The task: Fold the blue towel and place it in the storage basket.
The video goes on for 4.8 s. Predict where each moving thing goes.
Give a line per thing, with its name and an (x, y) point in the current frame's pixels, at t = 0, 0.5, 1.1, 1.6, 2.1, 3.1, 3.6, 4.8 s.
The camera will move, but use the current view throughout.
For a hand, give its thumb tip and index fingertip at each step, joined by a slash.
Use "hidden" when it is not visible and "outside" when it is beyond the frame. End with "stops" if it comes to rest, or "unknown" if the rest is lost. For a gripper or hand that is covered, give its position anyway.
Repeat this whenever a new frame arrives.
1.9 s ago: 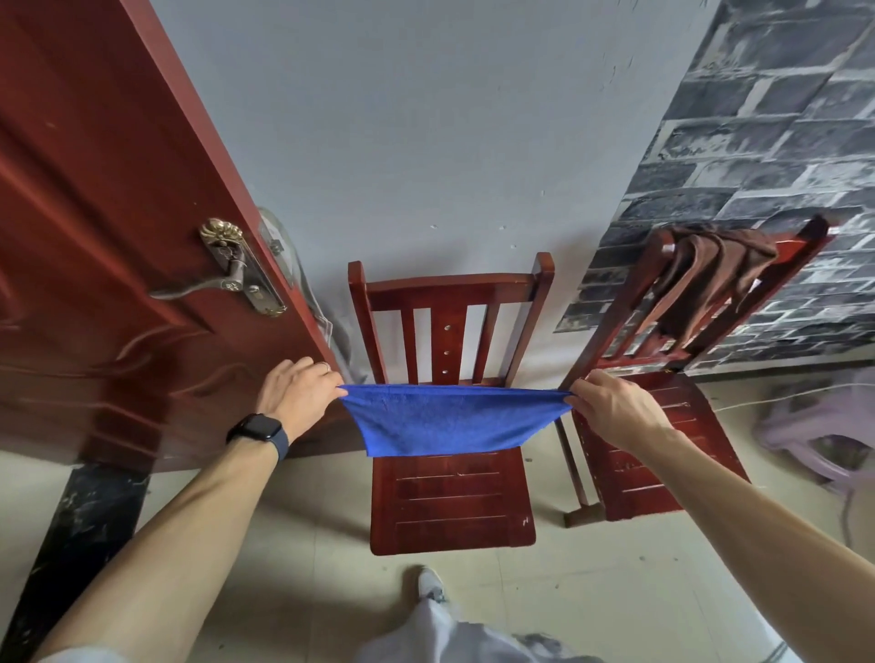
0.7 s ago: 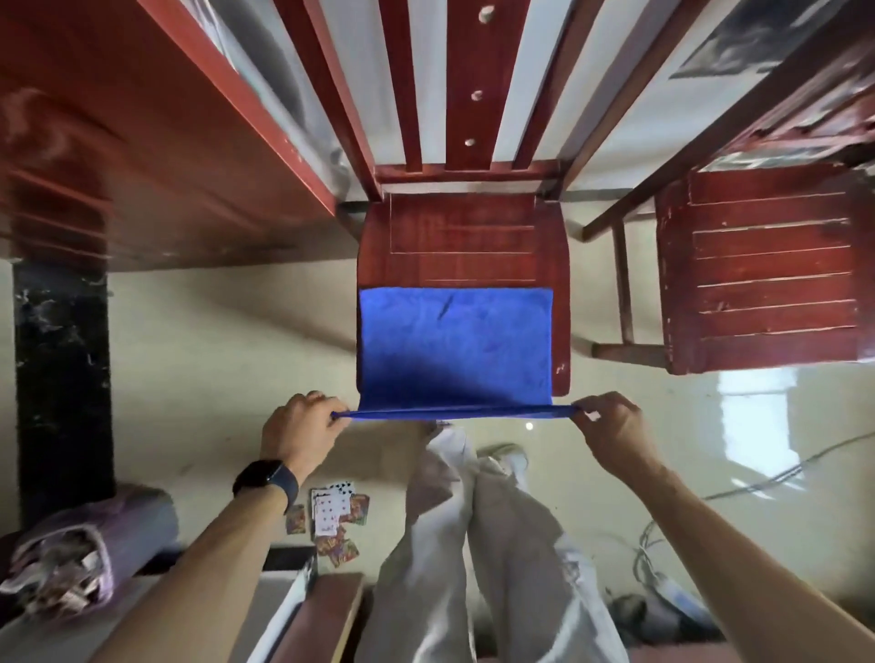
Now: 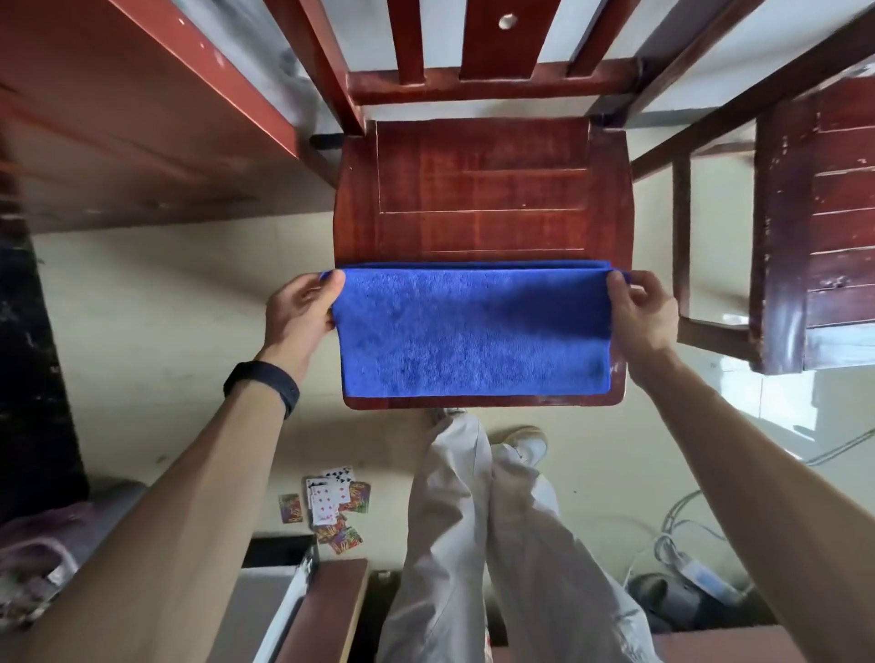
blue towel: (473, 331) (471, 326) (472, 324) (515, 271) (510, 271) (530, 387) (524, 327) (527, 310)
left hand: (344, 275)/(342, 281) (342, 265)/(334, 273) (415, 324)/(387, 280) (492, 215)/(520, 174) (498, 394)/(473, 393) (461, 474)/(469, 465) (463, 291)/(446, 324) (495, 295)/(491, 254)
right hand: (617, 271)/(612, 278) (604, 259)/(606, 265) (524, 317)/(545, 274) (515, 389)/(575, 350) (602, 366)/(617, 345) (602, 481)/(611, 471) (600, 295)/(598, 312) (563, 287)/(568, 277)

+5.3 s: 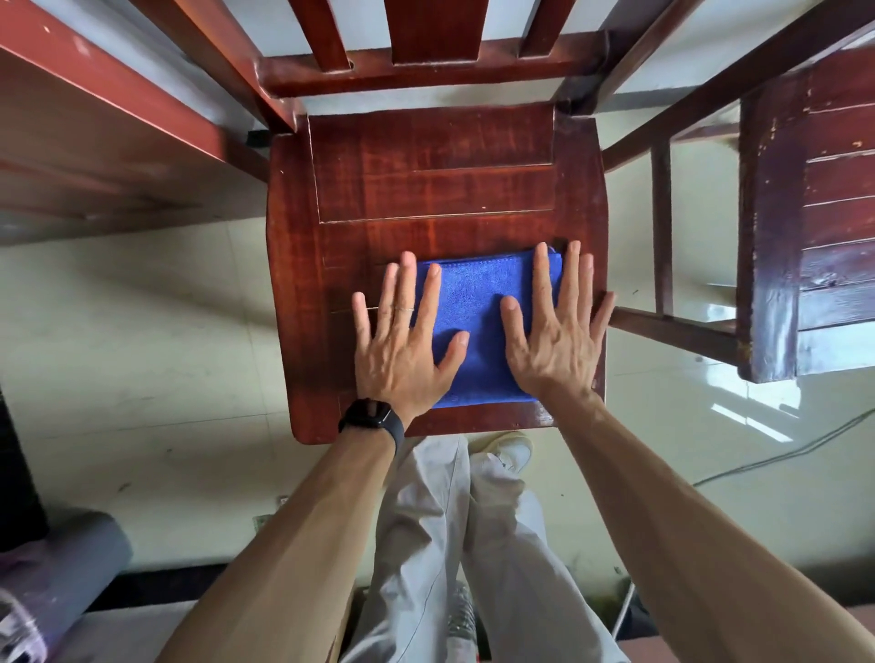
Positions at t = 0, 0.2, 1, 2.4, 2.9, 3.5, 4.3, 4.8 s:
blue towel: (483, 325) (482, 330) (490, 335) hidden hidden hidden hidden outside
left hand: (457, 333)/(425, 269) (422, 333)/(373, 286) (425, 325)/(409, 316) unknown
right hand: (511, 298)/(544, 251) (563, 301)/(608, 278) (541, 340)/(551, 323) unknown

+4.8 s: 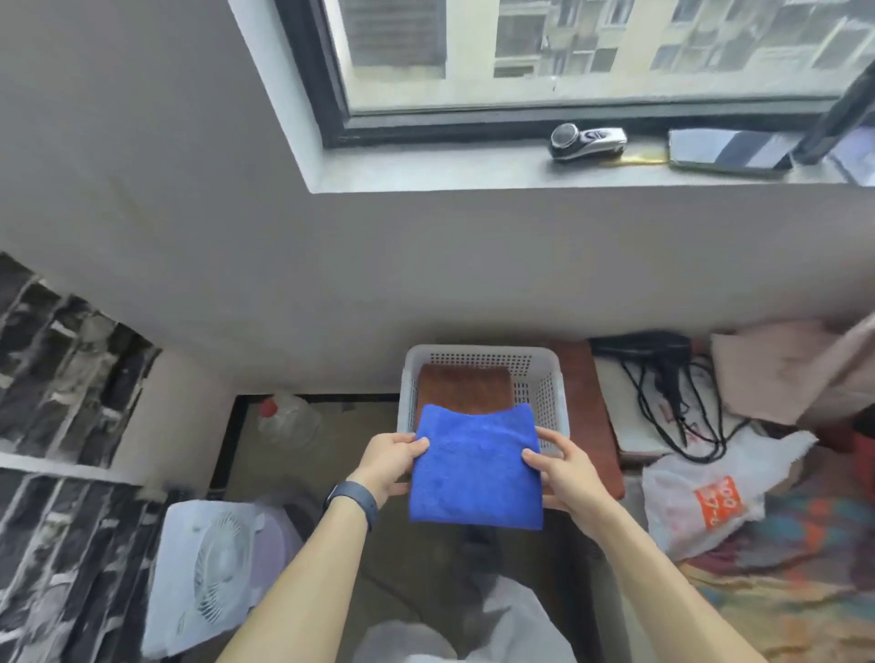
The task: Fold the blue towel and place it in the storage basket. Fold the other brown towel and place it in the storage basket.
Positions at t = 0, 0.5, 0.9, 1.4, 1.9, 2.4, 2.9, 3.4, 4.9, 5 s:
blue towel: (476, 466) (470, 389) (469, 391) (467, 387) (465, 388) (466, 388) (458, 386) hidden hidden hidden
left hand: (428, 442)/(426, 440) (428, 382)/(426, 377) (426, 385)/(416, 373) (459, 393)/(447, 367) (459, 398)/(448, 369) (461, 393)/(449, 365) (391, 455)/(366, 428) outside unknown
right hand: (523, 453)/(526, 430) (505, 386)/(510, 373) (502, 390)/(511, 383) (481, 399)/(490, 374) (479, 401)/(488, 376) (479, 396)/(488, 372) (452, 423)/(439, 398) outside unknown

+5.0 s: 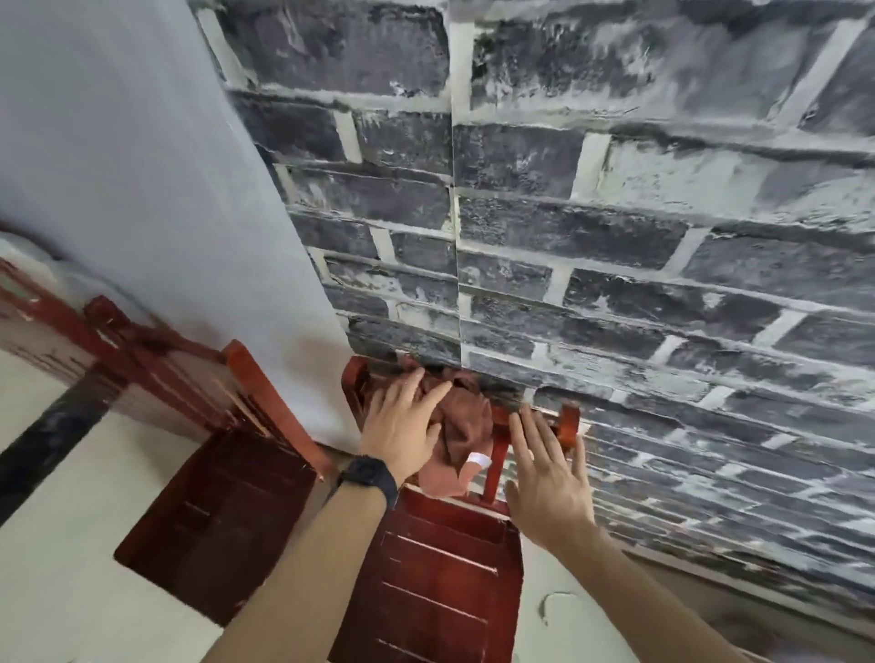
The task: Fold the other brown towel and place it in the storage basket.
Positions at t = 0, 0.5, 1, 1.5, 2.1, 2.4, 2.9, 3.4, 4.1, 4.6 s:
brown towel: (455, 427) (450, 417) (385, 423) (257, 633) outside outside (216, 659) (396, 618) outside outside
left hand: (435, 419)/(445, 378) (435, 379)/(432, 365) (348, 383)/(338, 371) (176, 492)/(160, 494) (100, 515)/(96, 520) (129, 545)/(128, 537) outside/(260, 619) outside/(382, 653) (294, 638)/(307, 625) (236, 539)/(244, 528)
right hand: (508, 474)/(519, 412) (500, 465)/(521, 412) (405, 453)/(447, 420) (371, 536)/(380, 534) (336, 632)/(328, 649) (131, 638)/(167, 589) (192, 547)/(181, 603) (492, 651)/(566, 587) outside outside

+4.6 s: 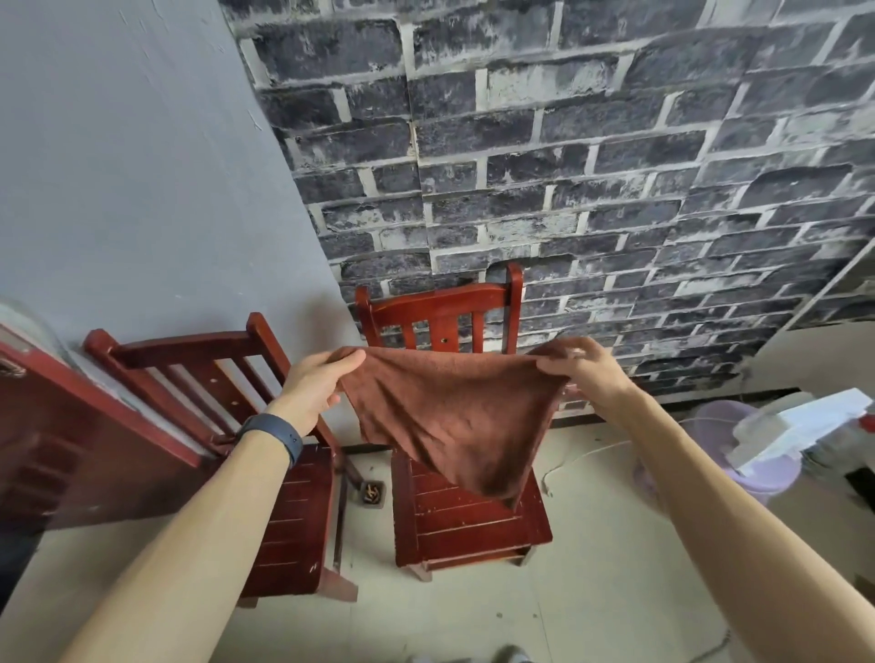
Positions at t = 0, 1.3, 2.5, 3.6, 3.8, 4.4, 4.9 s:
brown towel: (458, 414) (449, 433) (451, 457) (447, 446) (451, 452) (453, 461) (452, 454)
left hand: (364, 352)/(361, 357) (344, 423)/(338, 423) (391, 436)/(384, 427) (386, 491)/(384, 494) (392, 510)/(390, 515) (403, 526)/(397, 533) (404, 518)/(397, 522)
right hand: (540, 368)/(548, 352) (561, 407)/(560, 398) (509, 426)/(518, 417) (517, 470)/(516, 473) (520, 493)/(522, 495) (523, 512)/(531, 515) (525, 500)/(531, 500)

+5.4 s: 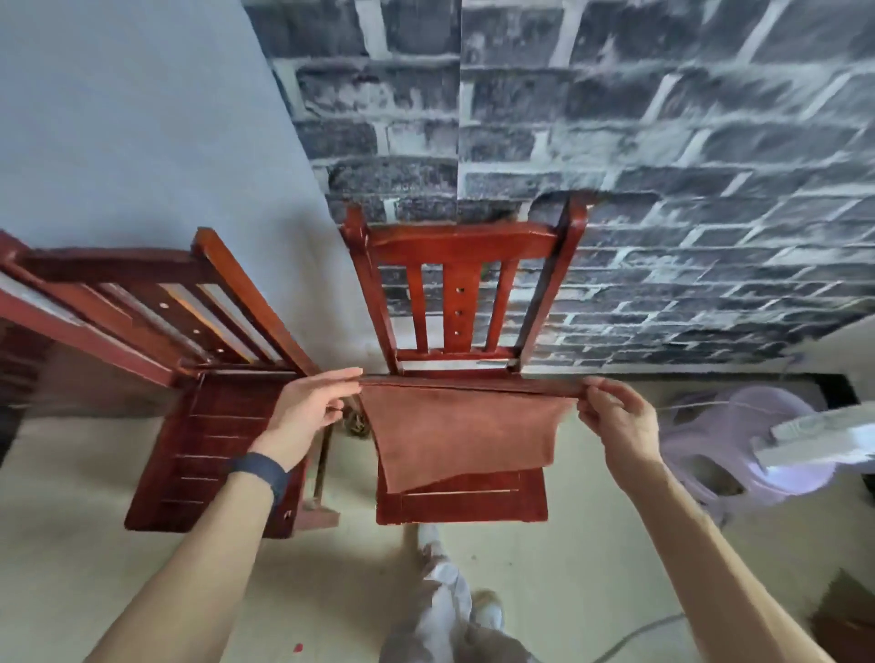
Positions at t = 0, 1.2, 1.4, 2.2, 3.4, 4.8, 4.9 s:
brown towel: (465, 427) (460, 391) (456, 376) (451, 471) (454, 456) (468, 432) (471, 431)
left hand: (357, 386)/(362, 372) (336, 323)/(329, 319) (349, 330)/(346, 327) (377, 521)/(378, 513) (394, 419)/(391, 419) (461, 408)/(488, 392) (466, 423)/(480, 397)
right hand: (593, 392)/(586, 385) (591, 327)/(587, 322) (573, 332)/(572, 328) (542, 532)/(541, 526) (527, 430)/(527, 431) (470, 503)/(493, 485) (471, 505)/(491, 492)

